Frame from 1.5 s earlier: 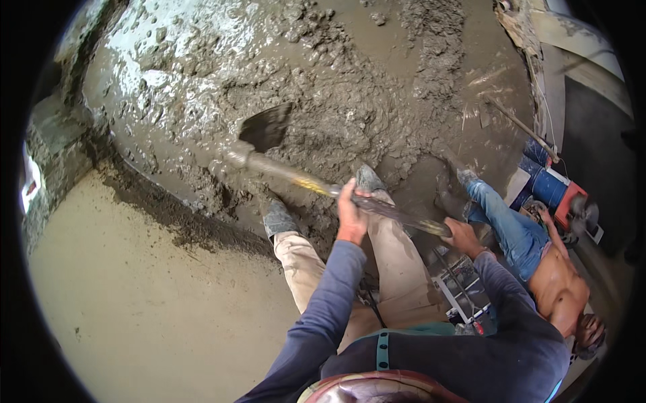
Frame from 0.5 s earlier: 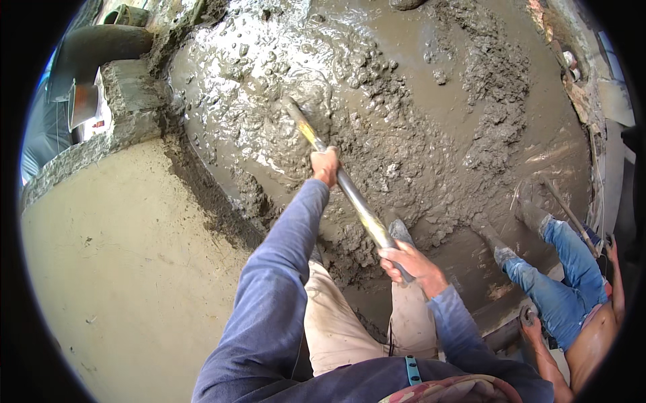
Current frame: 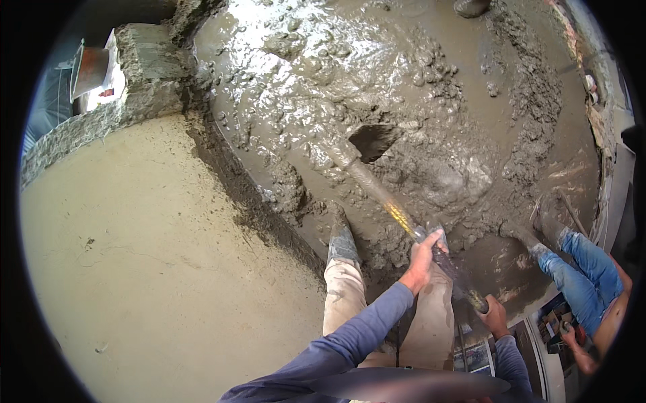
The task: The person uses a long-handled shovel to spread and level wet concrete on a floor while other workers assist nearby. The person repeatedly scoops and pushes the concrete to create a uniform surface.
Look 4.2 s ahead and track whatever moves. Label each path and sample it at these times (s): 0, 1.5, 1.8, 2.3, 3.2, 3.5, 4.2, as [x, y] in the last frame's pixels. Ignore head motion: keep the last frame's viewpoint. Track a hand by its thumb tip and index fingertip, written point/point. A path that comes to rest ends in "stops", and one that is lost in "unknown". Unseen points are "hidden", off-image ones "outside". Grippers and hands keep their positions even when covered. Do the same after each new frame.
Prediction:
long-handled hoe with yellow markings: [401, 217] [445, 236] [298, 178] [243, 178] [245, 179] [245, 195] [369, 271]
left hand: [439, 231]/[439, 238] [474, 240]/[472, 247] [320, 173]/[318, 180] [250, 166]/[246, 172] [259, 172]/[262, 179] [252, 179]/[257, 191] [391, 281]/[389, 282]
right hand: [476, 311]/[484, 302] [511, 320]/[517, 311] [385, 281]/[390, 266] [277, 251]/[282, 245] [295, 261]/[301, 247] [272, 267]/[278, 261] [417, 338]/[425, 328]

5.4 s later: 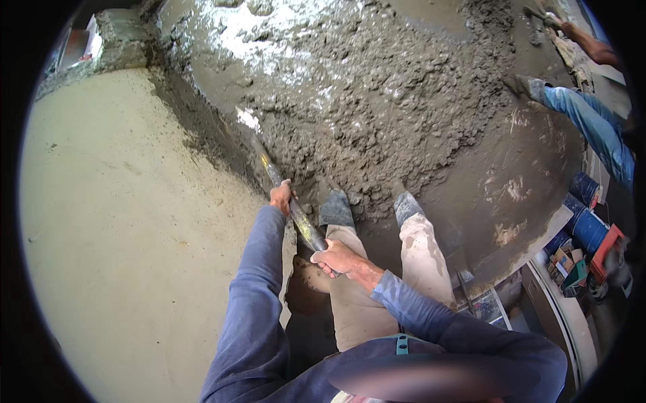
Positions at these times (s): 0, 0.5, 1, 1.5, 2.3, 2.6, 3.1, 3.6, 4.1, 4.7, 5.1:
long-handled hoe with yellow markings: [280, 186] [341, 194] [311, 167] [394, 138] [393, 98] [401, 82] [373, 36] [358, 45] [372, 43] [391, 77] [348, 144]
left hand: [289, 180]/[293, 188] [383, 199]/[382, 202] [327, 150]/[330, 163] [247, 187]/[254, 182] [209, 173]/[215, 168] [223, 204]/[229, 202] [175, 136]/[183, 137] [118, 85]/[128, 86] [153, 128]/[162, 132] [248, 244]/[254, 241] [274, 221]/[287, 214]
right hand: [316, 259]/[320, 257] [451, 255]/[454, 243] [448, 264]/[456, 256] [437, 264]/[447, 251] [443, 167]/[456, 154] [450, 139]/[457, 131] [422, 65]/[423, 65] [391, 79]/[393, 84] [387, 75]/[395, 81] [432, 112]/[437, 120] [374, 196]/[383, 206]

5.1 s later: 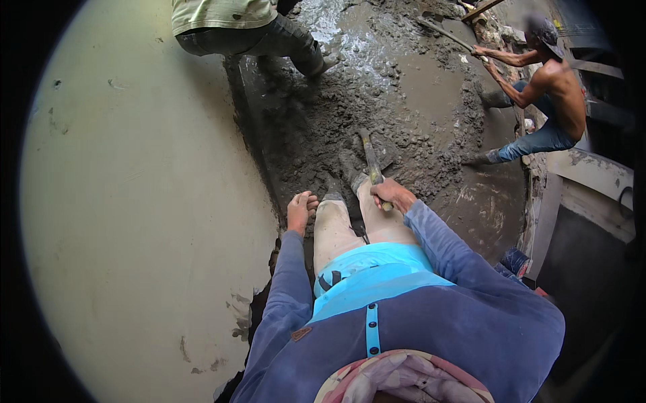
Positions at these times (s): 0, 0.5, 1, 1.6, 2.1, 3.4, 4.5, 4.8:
long-handled hoe with yellow markings: [371, 163] [350, 168] [319, 124] [391, 177] [315, 127] [351, 187] [313, 203] [317, 200]
left hand: [307, 192]/[312, 193] [356, 157]/[358, 165] [305, 109]/[305, 114] [397, 167]/[396, 172] [300, 118]/[304, 122] [363, 177]/[365, 182] [313, 194]/[319, 199] [324, 194]/[330, 197]
right hand: [374, 192]/[378, 197] [433, 224]/[437, 216] [370, 160]/[369, 153] [460, 214]/[462, 206] [375, 155]/[375, 150] [439, 210]/[436, 203] [410, 216]/[408, 208] [420, 217]/[418, 208]

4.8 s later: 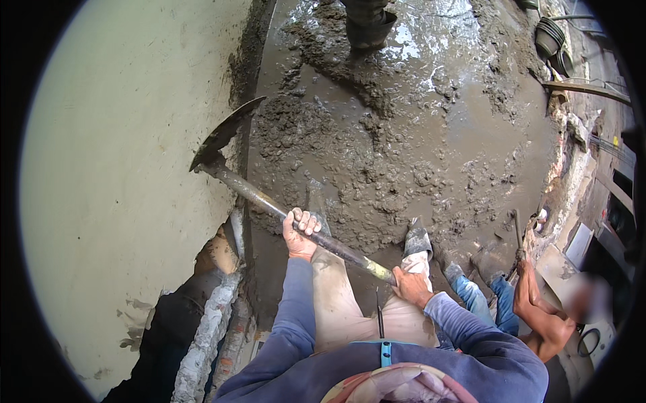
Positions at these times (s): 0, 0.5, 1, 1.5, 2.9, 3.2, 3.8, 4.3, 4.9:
long-handled hoe with yellow markings: [280, 213] [308, 135] [401, 127] [394, 212] [441, 132] [408, 192] [466, 156] [428, 215] [518, 231]
left hand: [290, 214]/[296, 222] [318, 123]/[317, 130] [402, 115]/[400, 120] [417, 210]/[414, 215] [441, 123]/[429, 121] [413, 196]/[406, 195] [469, 153]/[457, 150] [428, 220]/[422, 222] [396, 235]/[384, 231]
right hand: [396, 287]/[399, 276] [391, 221]/[398, 208] [451, 214]/[456, 202] [443, 300]/[451, 291] [420, 213]/[422, 213] [387, 297]/[392, 293] [430, 230]/[427, 228] [395, 317]/[395, 311] [498, 283]/[496, 280]

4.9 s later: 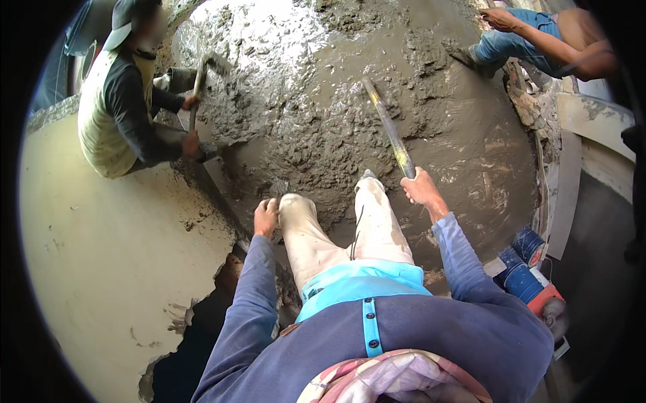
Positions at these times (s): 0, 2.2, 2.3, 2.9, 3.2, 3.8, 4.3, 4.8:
long-handled hoe with yellow markings: [384, 118] [281, 216] [280, 219] [281, 256] [286, 205] [310, 176] [283, 170] [318, 164]
left hand: [275, 199]/[275, 200] [282, 219]/[297, 209] [278, 209]/[298, 197] [273, 259]/[278, 258] [283, 202]/[286, 201] [293, 167]/[298, 165] [279, 163]/[284, 160] [302, 158]/[307, 155]
right hand: [405, 181]/[409, 178] [338, 222]/[332, 202] [339, 225]/[325, 201] [302, 214]/[293, 209] [303, 160]/[296, 156] [336, 84]/[327, 77] [308, 125]/[301, 116] [341, 71]/[332, 66]

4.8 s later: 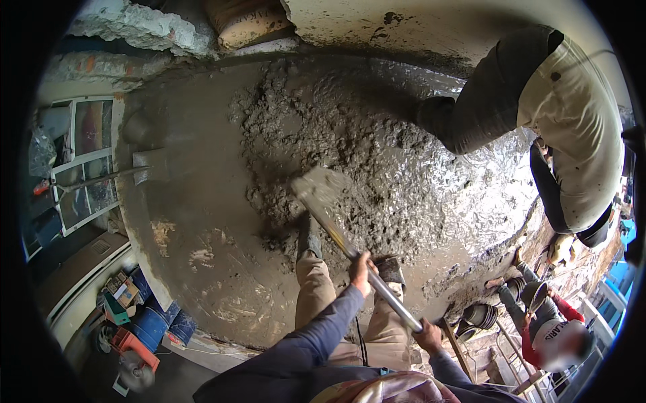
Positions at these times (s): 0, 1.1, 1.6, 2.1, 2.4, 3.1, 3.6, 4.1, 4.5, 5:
long-handled hoe with yellow markings: [348, 249] [386, 238] [299, 117] [371, 188] [373, 243] [305, 184] [397, 267] [339, 147] [379, 213] [408, 274]
left hand: [368, 251]/[367, 256] [404, 246]/[402, 250] [300, 97]/[301, 103] [391, 202]/[390, 208] [395, 249]/[393, 253] [297, 161]/[299, 168] [415, 273]/[413, 278] [344, 126]/[341, 133] [380, 200]/[376, 205] [429, 282]/[426, 284]
right hand: [413, 332]/[420, 325] [426, 332]/[436, 320] [351, 190]/[357, 179] [415, 296]/[424, 292] [434, 334]/[440, 319] [355, 244]/[363, 231] [442, 344]/[447, 334] [366, 224]/[372, 216] [406, 288]/[417, 278] [439, 349]/[447, 341]

